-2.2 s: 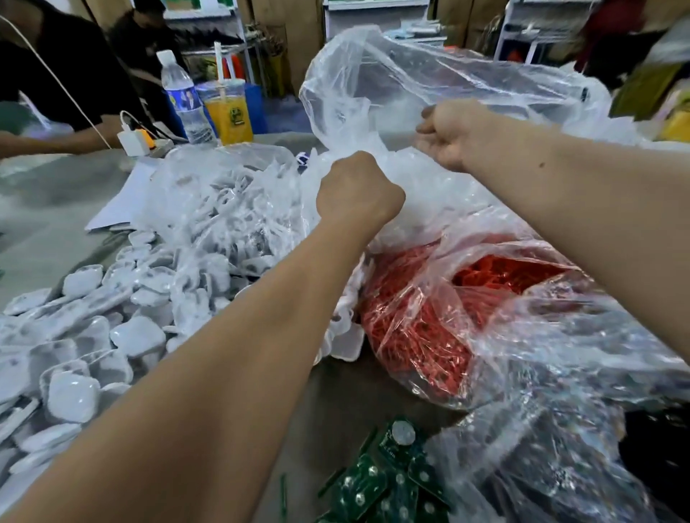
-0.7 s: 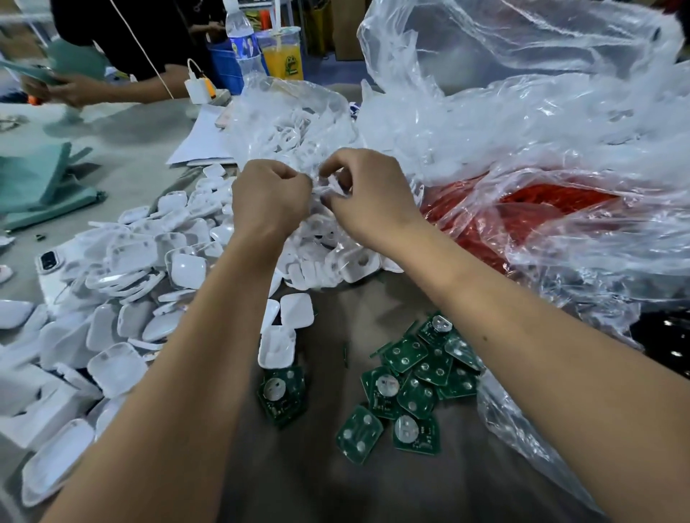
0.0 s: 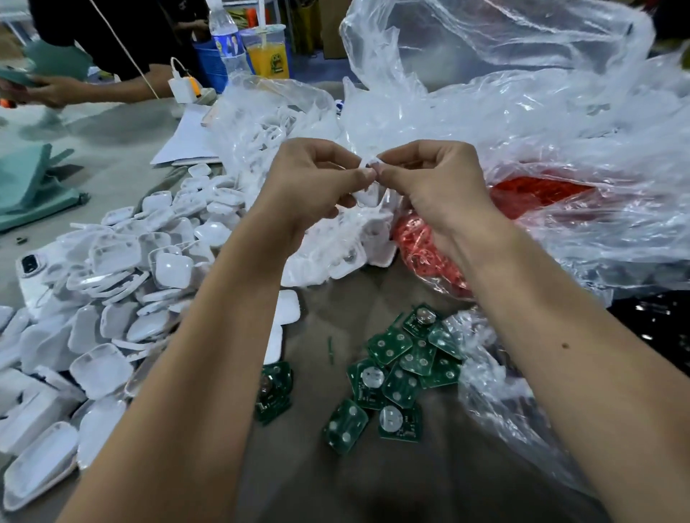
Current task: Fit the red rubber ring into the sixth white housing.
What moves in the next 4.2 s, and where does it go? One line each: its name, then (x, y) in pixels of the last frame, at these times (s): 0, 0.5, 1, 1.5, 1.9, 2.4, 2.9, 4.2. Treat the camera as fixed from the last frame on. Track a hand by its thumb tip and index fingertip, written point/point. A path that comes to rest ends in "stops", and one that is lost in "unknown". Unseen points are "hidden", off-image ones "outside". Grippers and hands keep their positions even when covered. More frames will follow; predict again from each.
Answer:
white plastic housing with two holes: (370, 165) (541, 194) (510, 182) hidden hidden hidden (390, 258) (384, 257)
red rubber ring: hidden hidden hidden hidden hidden (526, 149) (400, 229) (413, 228)
left hand: (368, 175)/(359, 177) (554, 208)/(548, 213) (507, 205)/(498, 196) (548, 159)/(546, 164) (510, 187)/(518, 185) (524, 138)/(521, 154) (393, 227)/(395, 242) (398, 229)/(409, 233)
right hand: (369, 173)/(380, 166) (649, 329)/(655, 326) (581, 317)/(595, 304) (639, 225)/(655, 233) (576, 148)/(560, 136) (552, 136)/(523, 144) (410, 221)/(404, 238) (428, 229)/(424, 237)

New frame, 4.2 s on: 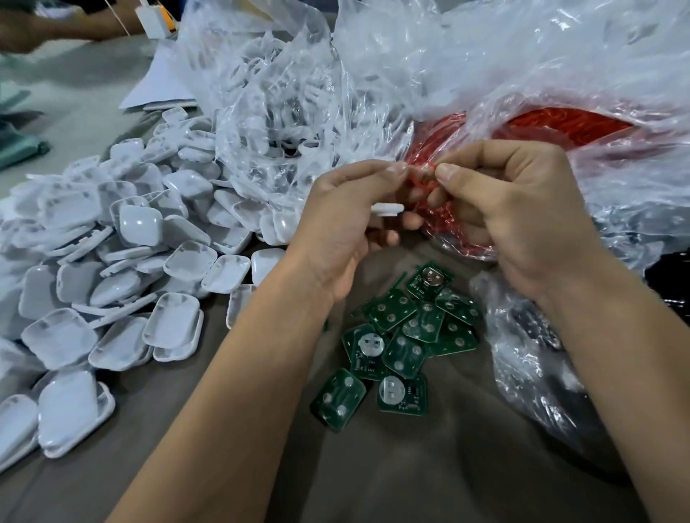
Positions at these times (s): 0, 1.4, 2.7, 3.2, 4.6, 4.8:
white plastic housing with two holes: (386, 209) (393, 215) (358, 195) (381, 195) (388, 210) (408, 227)
red rubber ring: (422, 173) (429, 177) (418, 173) (451, 142) (427, 169) (428, 176)
left hand: (403, 174)/(416, 180) (416, 190)/(416, 197) (399, 179)/(409, 174) (378, 169)/(408, 164) (365, 151)/(394, 194) (381, 193)/(408, 204)
right hand: (439, 174)/(434, 183) (442, 167)/(442, 183) (432, 168)/(427, 180) (463, 145)/(465, 152) (425, 189)/(430, 154) (417, 200)/(429, 160)

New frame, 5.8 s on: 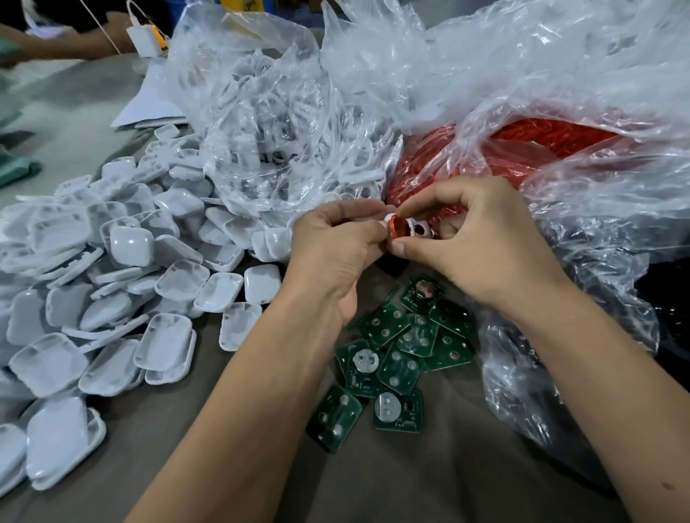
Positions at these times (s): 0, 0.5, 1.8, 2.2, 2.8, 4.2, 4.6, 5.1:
white plastic housing with two holes: (411, 228) (403, 233) (401, 200) (396, 214) (401, 216) (409, 209) stops
red rubber ring: (394, 226) (405, 214) hidden hidden hidden (411, 218) (409, 219) (405, 205)
left hand: (392, 232)/(386, 211) (393, 235)/(379, 214) (391, 202)/(401, 214) (394, 196)/(402, 204) (391, 193)/(401, 203) (391, 212)/(398, 203) (394, 209)/(399, 202) (413, 219)/(399, 208)
right hand: (388, 249)/(399, 220) (395, 228)/(408, 220) (390, 228)/(394, 228) (407, 198)/(409, 194) (406, 201)/(409, 199) (430, 208)/(436, 222) (424, 211)/(433, 224) (426, 216)/(429, 226)

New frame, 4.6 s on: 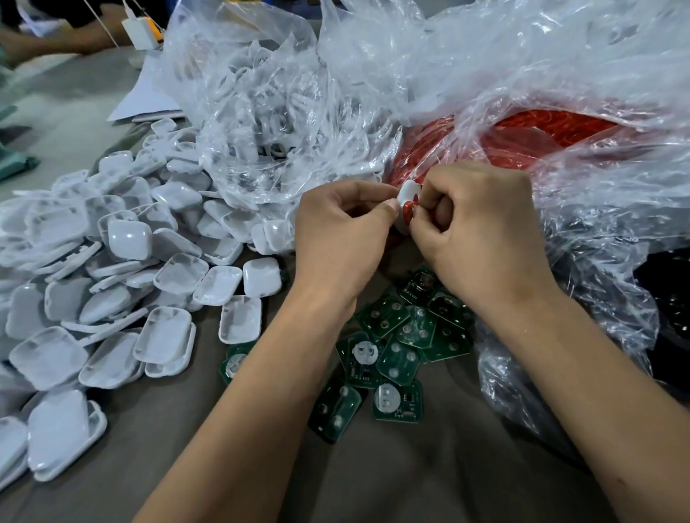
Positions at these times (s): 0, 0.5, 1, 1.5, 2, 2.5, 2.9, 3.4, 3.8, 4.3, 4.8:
white plastic housing with two holes: (408, 198) (408, 197) (400, 170) (428, 160) (425, 165) (417, 186) (419, 186) (400, 173) (391, 172) (410, 174) (410, 174)
red rubber ring: (408, 211) (404, 198) (400, 184) (423, 172) (414, 177) (404, 194) (412, 184) (407, 186) (393, 184) (414, 184) (414, 179)
small dark plastic button: hidden hidden (401, 185) (424, 174) (414, 178) (412, 181) (411, 184) (410, 187) hidden hidden hidden
left hand: (393, 202)/(398, 194) (411, 212)/(397, 201) (387, 191)/(384, 182) (403, 178)/(409, 161) (419, 199)/(409, 176) (411, 208)/(404, 197) (408, 201)/(404, 186) (406, 197)/(388, 165) (401, 199)/(383, 176) (417, 202)/(406, 176) (420, 199)/(408, 174)
right hand: (422, 203)/(431, 216) (425, 209)/(428, 218) (415, 178)/(415, 193) (436, 180)/(429, 187) (433, 180)/(425, 188) (418, 190)/(410, 218) (425, 186)/(419, 207) (429, 173)/(428, 189) (409, 182)/(413, 184) (425, 169)/(424, 179) (423, 171)/(427, 175)

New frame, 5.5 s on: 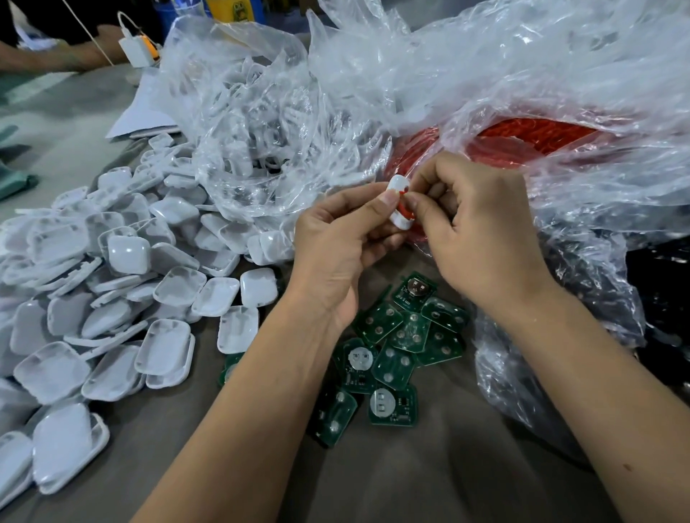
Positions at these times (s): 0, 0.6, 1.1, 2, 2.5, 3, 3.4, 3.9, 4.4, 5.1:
white plastic housing with two holes: (400, 202) (399, 191) (404, 192) (395, 188) (394, 190) (394, 194) (403, 195) (404, 191) (402, 196) (390, 188)
left hand: (397, 199)/(397, 194) (383, 194)/(386, 189) (387, 196)/(389, 192) (384, 200)/(384, 203) (378, 197)/(389, 192) (388, 196)/(388, 199) (396, 203)/(394, 204) (395, 201)/(395, 204) (416, 222)/(400, 209) (391, 199)/(382, 200)
right hand: (410, 194)/(414, 199) (406, 184)/(398, 212) (416, 176)/(411, 204) (416, 187)/(421, 195) (415, 192)/(415, 202) (418, 194)/(420, 201) (421, 196)/(421, 202) (426, 199)/(422, 200) (427, 199)/(424, 203) (415, 183)/(418, 199)

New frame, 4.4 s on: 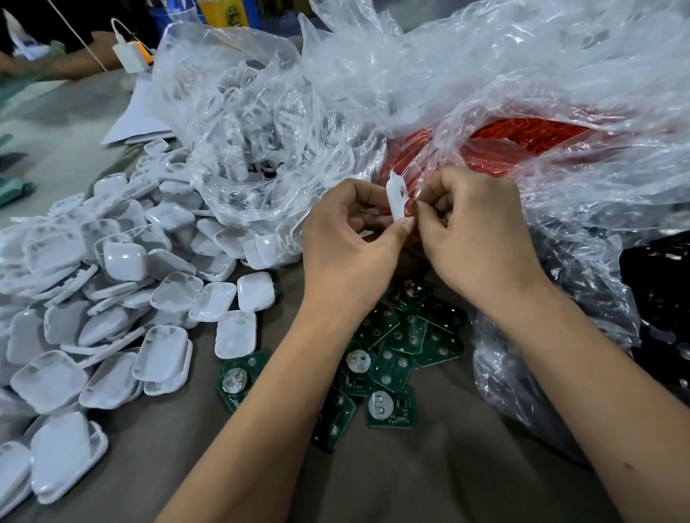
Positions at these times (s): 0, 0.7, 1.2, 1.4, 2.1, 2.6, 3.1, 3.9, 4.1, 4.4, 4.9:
white plastic housing with two holes: (397, 197) (385, 190) (396, 190) (395, 191) (374, 191) (383, 192) (387, 194) (383, 203) (382, 207) (388, 214) (391, 216)
red rubber ring: (410, 208) (397, 196) (397, 193) (400, 193) (383, 199) (391, 203) (397, 203) (405, 197) (393, 211) (394, 219) (396, 221)
small dark plastic button: hidden hidden hidden hidden hidden hidden (400, 203) (397, 212) (396, 214) stops
left hand: (411, 223)/(395, 211) (386, 201)/(377, 202) (397, 207)/(394, 195) (388, 198)/(393, 194) (400, 216)/(369, 204) (406, 220)/(380, 208) (414, 221)/(386, 212) (374, 199)/(376, 206) (374, 202)/(378, 210) (378, 200)/(384, 212) (381, 202)/(385, 214)
right hand: (422, 200)/(419, 204) (409, 185)/(413, 200) (413, 189)/(411, 210) (412, 192)/(407, 213) (400, 186)/(408, 196) (399, 200)/(407, 200) (412, 187)/(407, 183) (410, 190)/(408, 191) (399, 204)/(398, 200) (405, 207)/(397, 201) (402, 214)/(394, 206)

